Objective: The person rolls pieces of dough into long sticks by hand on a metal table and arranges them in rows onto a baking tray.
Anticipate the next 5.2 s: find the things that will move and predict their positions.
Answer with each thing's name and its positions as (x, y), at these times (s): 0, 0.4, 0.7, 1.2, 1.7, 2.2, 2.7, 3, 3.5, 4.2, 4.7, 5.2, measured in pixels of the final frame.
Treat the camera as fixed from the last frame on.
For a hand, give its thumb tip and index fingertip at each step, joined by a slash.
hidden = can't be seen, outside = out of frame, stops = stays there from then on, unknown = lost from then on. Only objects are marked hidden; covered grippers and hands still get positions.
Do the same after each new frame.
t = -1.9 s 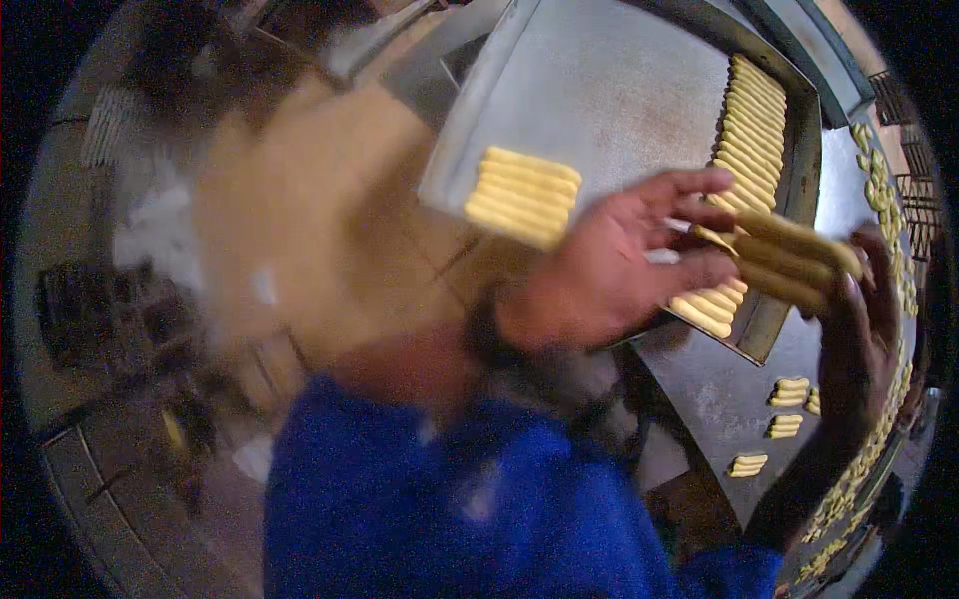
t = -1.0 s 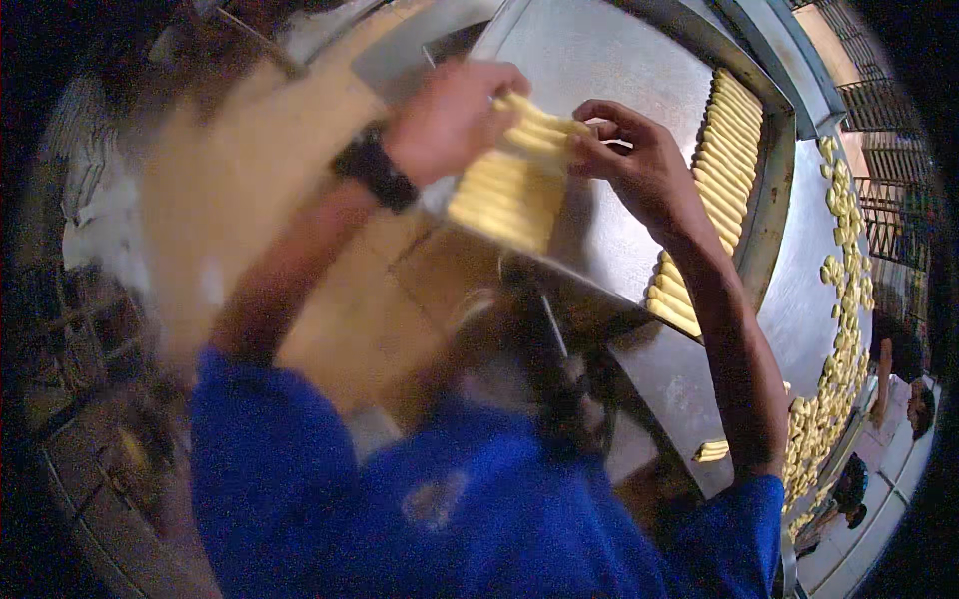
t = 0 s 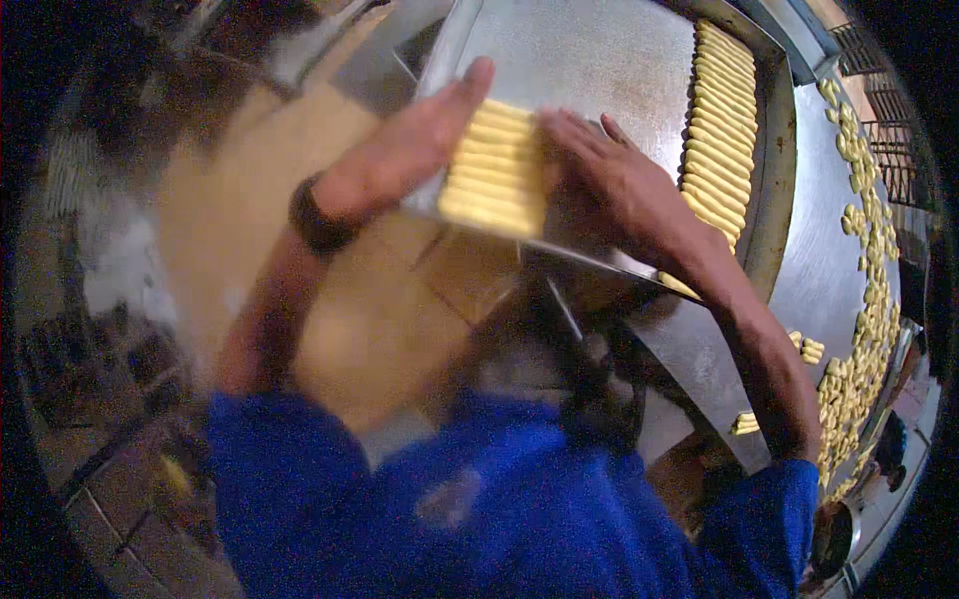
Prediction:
bunch of three dough sticks: (794, 341) (794, 341) (794, 341) (794, 341) (794, 341) (764, 325) (781, 340) (815, 375) (605, 100) (522, 89) (543, 99) (516, 89)
left hand: (479, 82)/(465, 82) (491, 108)/(488, 114) (448, 96)/(430, 98) (437, 80)/(438, 100) (493, 130)/(488, 82) (568, 213)/(572, 150) (654, 345)/(680, 291) (772, 370)/(787, 308) (542, 96)/(550, 57) (487, 83)/(492, 59) (542, 82)/(543, 68) (431, 107)/(486, 73)
right hand: (571, 172)/(547, 119) (557, 152)/(526, 100) (587, 197)/(541, 152) (565, 246)/(545, 184) (780, 343)/(785, 316) (785, 325)/(789, 319) (802, 344)/(806, 336) (845, 392)/(859, 358) (680, 120)/(666, 78) (557, 85)/(561, 68) (546, 121)/(569, 129) (578, 143)/(552, 100)

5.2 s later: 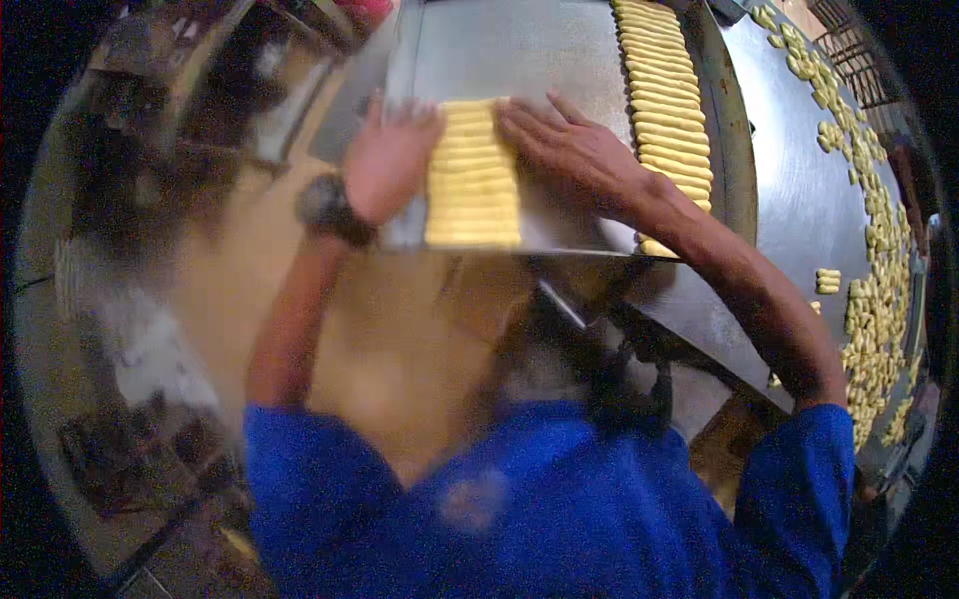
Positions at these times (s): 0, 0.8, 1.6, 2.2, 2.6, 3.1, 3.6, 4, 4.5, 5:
bunch of three dough sticks: (827, 280) (827, 280) (827, 280) (816, 273) (866, 281) (663, 115) (487, 80) (488, 90) (493, 86) (480, 89)
left hand: (401, 153)/(440, 110) (408, 117)/(435, 83) (408, 101)/(425, 67) (477, 146)/(486, 110) (725, 233)/(730, 187) (602, 135)/(588, 88) (448, 75)/(446, 58) (444, 87)/(450, 76) (471, 115)/(467, 73) (466, 131)/(450, 102)
right hand: (538, 150)/(503, 117) (567, 113)/(543, 72) (868, 289)/(865, 277) (825, 263)/(825, 268) (871, 274)/(873, 263) (732, 108)/(706, 75) (506, 70)/(503, 58) (516, 83)/(511, 70) (553, 123)/(536, 85) (529, 112)/(508, 86)

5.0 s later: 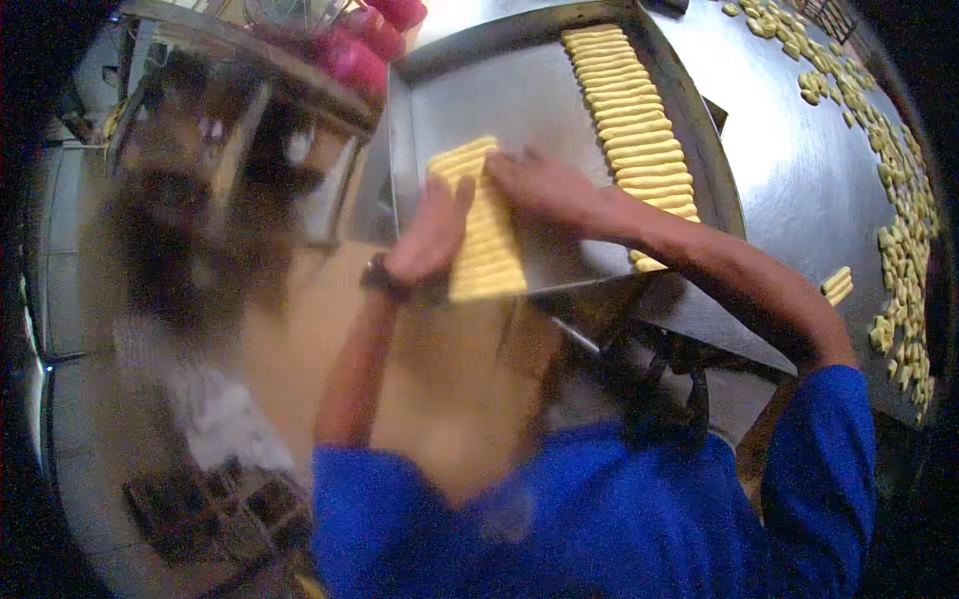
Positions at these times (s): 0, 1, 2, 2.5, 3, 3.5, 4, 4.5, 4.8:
bunch of three dough sticks: (836, 285) (836, 285) (848, 286) (507, 144) (465, 134) stops
left hand: (461, 200)/(447, 175) (427, 178)/(438, 152) (749, 284)/(740, 240) (463, 159)/(462, 134) (439, 135)/(433, 121) (436, 153)/(435, 123) (428, 147)/(428, 142) (449, 144)/(430, 110) (411, 170)/(428, 137)
right hand: (504, 172)/(483, 153) (883, 255)/(881, 241) (867, 282)/(866, 254) (545, 128)/(531, 104) (478, 121)/(480, 108) (491, 134)/(468, 110) (505, 140)/(494, 134) (577, 125)/(529, 88) (831, 189)/(821, 168)

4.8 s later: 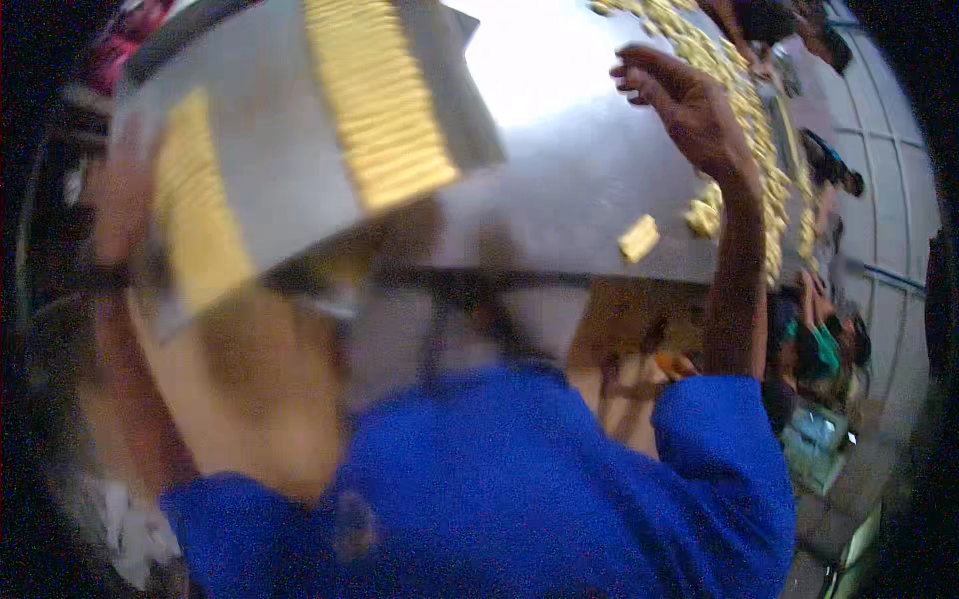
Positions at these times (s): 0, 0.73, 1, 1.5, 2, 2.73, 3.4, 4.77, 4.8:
bunch of three dough sticks: (638, 238) (632, 239) (636, 240) (635, 226) (150, 85) (191, 90) (173, 99) stops
left hand: (145, 167)/(160, 124) (355, 256)/(360, 203) (435, 268)/(439, 231) (593, 242)/(585, 183) (130, 97)/(138, 80) (165, 98)/(169, 93) (162, 128)/(153, 94) (152, 77)/(150, 95) (155, 76)/(150, 92)
right hand: (634, 74)/(619, 57) (644, 227)/(646, 217) (646, 228)/(646, 215) (678, 214)/(674, 166) (181, 49)/(186, 36) (211, 71)/(211, 58) (250, 86)/(226, 58) (234, 78)/(214, 62) (242, 80)/(223, 65)

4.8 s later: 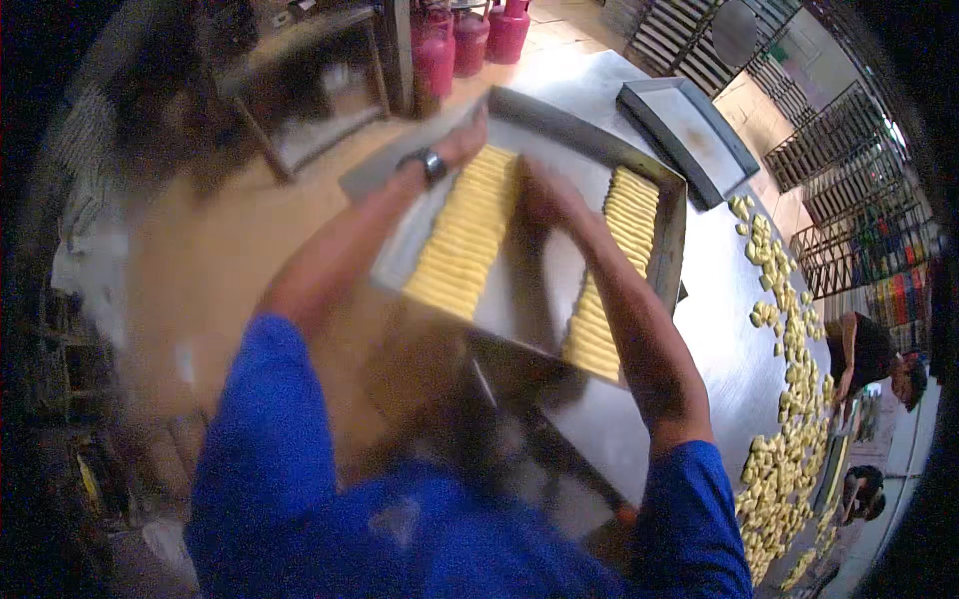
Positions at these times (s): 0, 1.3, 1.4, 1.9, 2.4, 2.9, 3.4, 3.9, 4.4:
piece of yellow dough: hidden hidden hidden (738, 374) (686, 475) (667, 482) (666, 473) (664, 475) (672, 472)
left hand: (492, 119)/(473, 120) (575, 458)/(606, 424) (572, 462)/(604, 427) (629, 435)/(639, 409) (665, 454)/(661, 452) (657, 468)/(647, 458) (651, 450)/(647, 430) (653, 458)/(646, 425) (658, 459)/(649, 422)
right hand: (529, 189)/(526, 164) (763, 378)/(760, 381) (771, 363)/(765, 369) (725, 369)/(714, 367) (671, 473)/(680, 461) (658, 477)/(662, 471) (663, 477)/(672, 482) (658, 470)/(670, 472) (664, 470)/(677, 472)

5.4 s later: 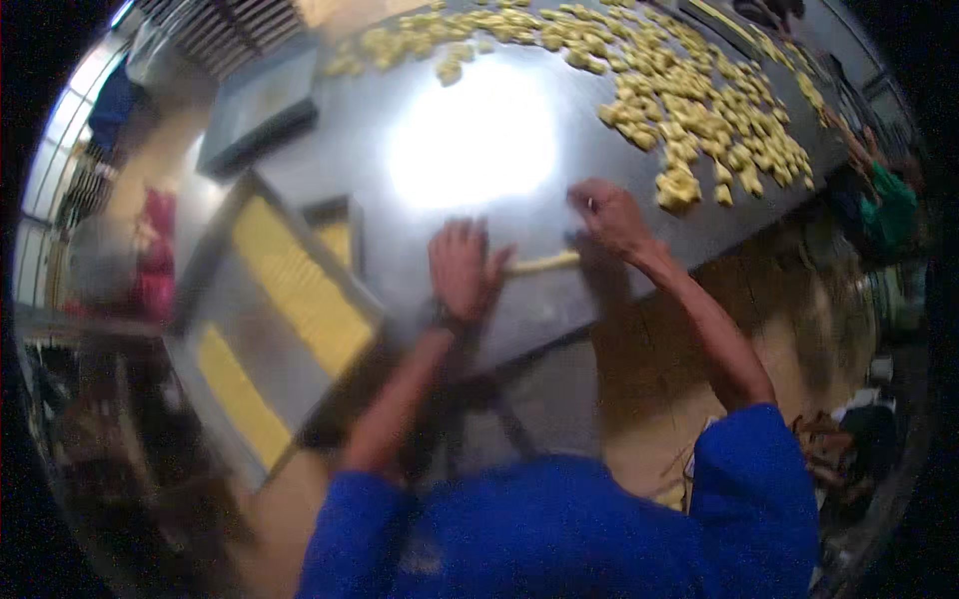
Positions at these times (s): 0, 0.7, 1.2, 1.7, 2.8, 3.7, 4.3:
piece of yellow dough: (485, 46) (485, 50) (492, 184) (516, 273) (536, 231) (533, 226) (530, 226)
left hand: (515, 248)/(476, 225) (506, 273)/(465, 236) (476, 237)/(459, 222) (520, 254)/(527, 252) (525, 225)/(493, 227) (529, 219)/(489, 224) (522, 255)/(481, 258)
right hand: (560, 204)/(567, 196) (482, 51)/(493, 51) (496, 189)/(499, 181) (536, 251)/(528, 247) (546, 223)/(567, 203) (537, 217)/(560, 199) (548, 247)/(578, 236)

